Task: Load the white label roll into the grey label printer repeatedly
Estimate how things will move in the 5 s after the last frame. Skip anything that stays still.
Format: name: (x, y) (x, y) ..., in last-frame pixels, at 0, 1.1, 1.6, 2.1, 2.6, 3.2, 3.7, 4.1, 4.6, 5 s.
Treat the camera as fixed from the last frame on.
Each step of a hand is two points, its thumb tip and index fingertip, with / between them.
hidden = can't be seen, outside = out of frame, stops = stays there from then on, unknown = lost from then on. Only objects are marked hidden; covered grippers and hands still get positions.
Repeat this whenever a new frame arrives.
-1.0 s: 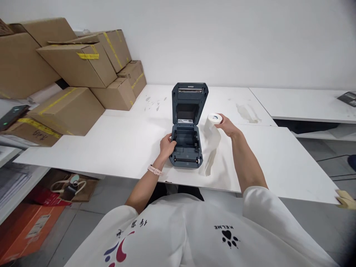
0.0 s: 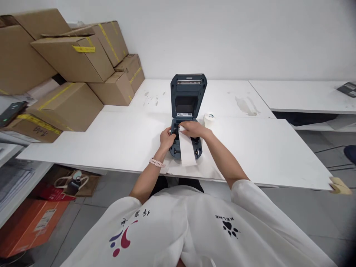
grey label printer: (186, 123) (187, 123) (187, 123) (187, 122) (187, 123) (186, 124) (185, 135) stops
left hand: (174, 136)/(175, 128) (178, 135)/(174, 126) (179, 134)/(173, 127) (180, 134)/(174, 127) (183, 138)/(174, 130) (184, 147)/(172, 133) (181, 142)/(178, 134) (182, 147)/(174, 137) (187, 159)/(184, 167) (185, 160)/(183, 168)
right hand: (183, 130)/(179, 126) (182, 166)/(176, 148) (189, 162)/(178, 149) (190, 162)/(180, 150) (186, 163)/(182, 145) (215, 78)/(197, 83) (194, 140)/(189, 134) (195, 140)/(190, 134) (196, 140)/(190, 138) (189, 147)/(186, 142)

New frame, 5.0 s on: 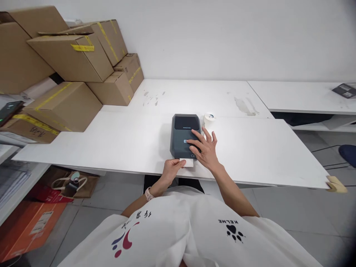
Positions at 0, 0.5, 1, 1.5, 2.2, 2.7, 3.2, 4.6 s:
grey label printer: (186, 136) (187, 131) (187, 124) stops
large white label roll: (209, 120) (209, 120) (209, 120) (209, 120) (209, 120) (209, 120) (200, 115) (185, 131)
small white label roll: (185, 137) (185, 137) (185, 137) (185, 133) (216, 132) (211, 134) stops
left hand: (186, 160)/(183, 169) (168, 148)/(170, 153) (179, 135)/(174, 127) (174, 137)/(177, 129) stops
right hand: (190, 147)/(186, 142) (200, 135)/(209, 112) (204, 84)/(212, 69) (183, 134)/(181, 134) (217, 137)/(214, 132) (213, 126)/(215, 113) (199, 120)/(195, 108) (179, 158)/(177, 145)

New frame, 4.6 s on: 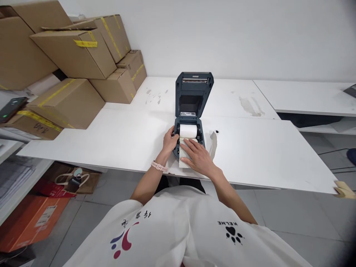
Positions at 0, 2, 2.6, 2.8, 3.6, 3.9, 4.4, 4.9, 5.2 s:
grey label printer: (191, 122) (190, 136) (190, 136) (189, 137) (189, 136) (190, 136) (190, 135) (191, 123) (191, 121)
left hand: (177, 136)/(178, 126) (182, 141)/(177, 134) (183, 146)/(179, 139) (182, 159)/(178, 159) (165, 147)/(170, 157) (167, 141)/(171, 146) (172, 150)/(171, 139) (177, 132)/(173, 126) (177, 136)/(176, 128)
right hand: (181, 159)/(180, 145) (198, 140)/(206, 129) (197, 142)/(205, 134) (197, 142)/(205, 133) (193, 149)/(191, 141) (204, 149)/(205, 129) (205, 152)/(207, 139) (210, 113)/(217, 95) (193, 116)/(194, 104)

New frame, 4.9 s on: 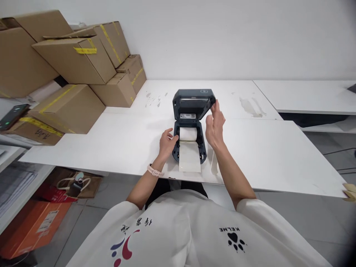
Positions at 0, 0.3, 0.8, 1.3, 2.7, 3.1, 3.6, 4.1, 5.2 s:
large white label roll: (188, 134) (188, 134) (192, 132) (210, 118) stops
small white label roll: (216, 137) (216, 137) (216, 137) (216, 137) (188, 136) (187, 137) (188, 138) (188, 138) (189, 141)
left hand: (177, 136)/(173, 129) (177, 139)/(175, 131) (176, 139)/(176, 131) (177, 139)/(176, 131) (177, 139)/(176, 131) (178, 139)/(176, 131) (183, 137)/(176, 129) stops
right hand: (209, 116)/(216, 98) (193, 119)/(193, 107) (195, 139)/(185, 124) (207, 122)/(208, 110) (187, 139)/(183, 136) (188, 153)/(183, 149) (190, 174)/(183, 151) (191, 163)/(184, 153) (208, 142)/(205, 123)

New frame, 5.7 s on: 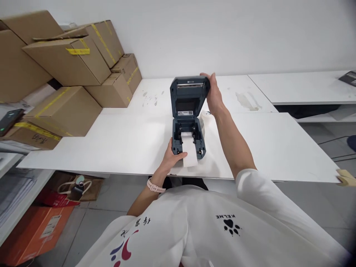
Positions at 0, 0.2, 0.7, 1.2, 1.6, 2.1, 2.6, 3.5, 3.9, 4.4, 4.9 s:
grey label printer: (188, 123) (189, 130) (187, 135) (188, 135) (188, 134) (190, 129) (188, 122) stops
large white label roll: (207, 116) (207, 116) (207, 116) (207, 116) (207, 116) (207, 116) (207, 116) (207, 116) (207, 116) (207, 117) (197, 124)
small white label roll: (186, 135) (186, 135) (186, 135) (186, 135) (186, 135) (186, 135) (186, 135) (193, 130) (214, 128) stops
right hand: (215, 75)/(199, 76) (208, 123)/(196, 121) (199, 142)/(193, 132) (199, 142)/(193, 139) (192, 146)/(188, 142) (206, 130)/(212, 107) (203, 82)/(213, 62) (197, 135)/(188, 130) (212, 132)/(212, 126) (209, 122)/(208, 111) unknown

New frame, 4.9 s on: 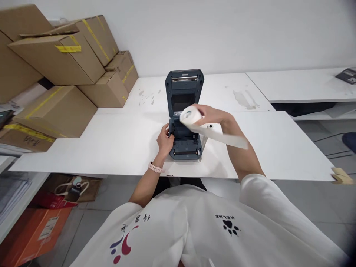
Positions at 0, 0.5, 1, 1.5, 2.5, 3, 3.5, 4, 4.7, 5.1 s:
grey label printer: (185, 123) (184, 122) (184, 122) (184, 121) (184, 122) (184, 121) (186, 132) stops
large white label roll: (193, 125) (182, 133) (184, 132) (183, 132) (184, 131) (183, 131) hidden hidden hidden hidden
left hand: (172, 137)/(169, 124) (172, 136)/(168, 125) (173, 136)/(170, 125) (173, 136)/(171, 125) (173, 134)/(170, 125) (184, 153)/(170, 140) (177, 151)/(166, 140) unknown

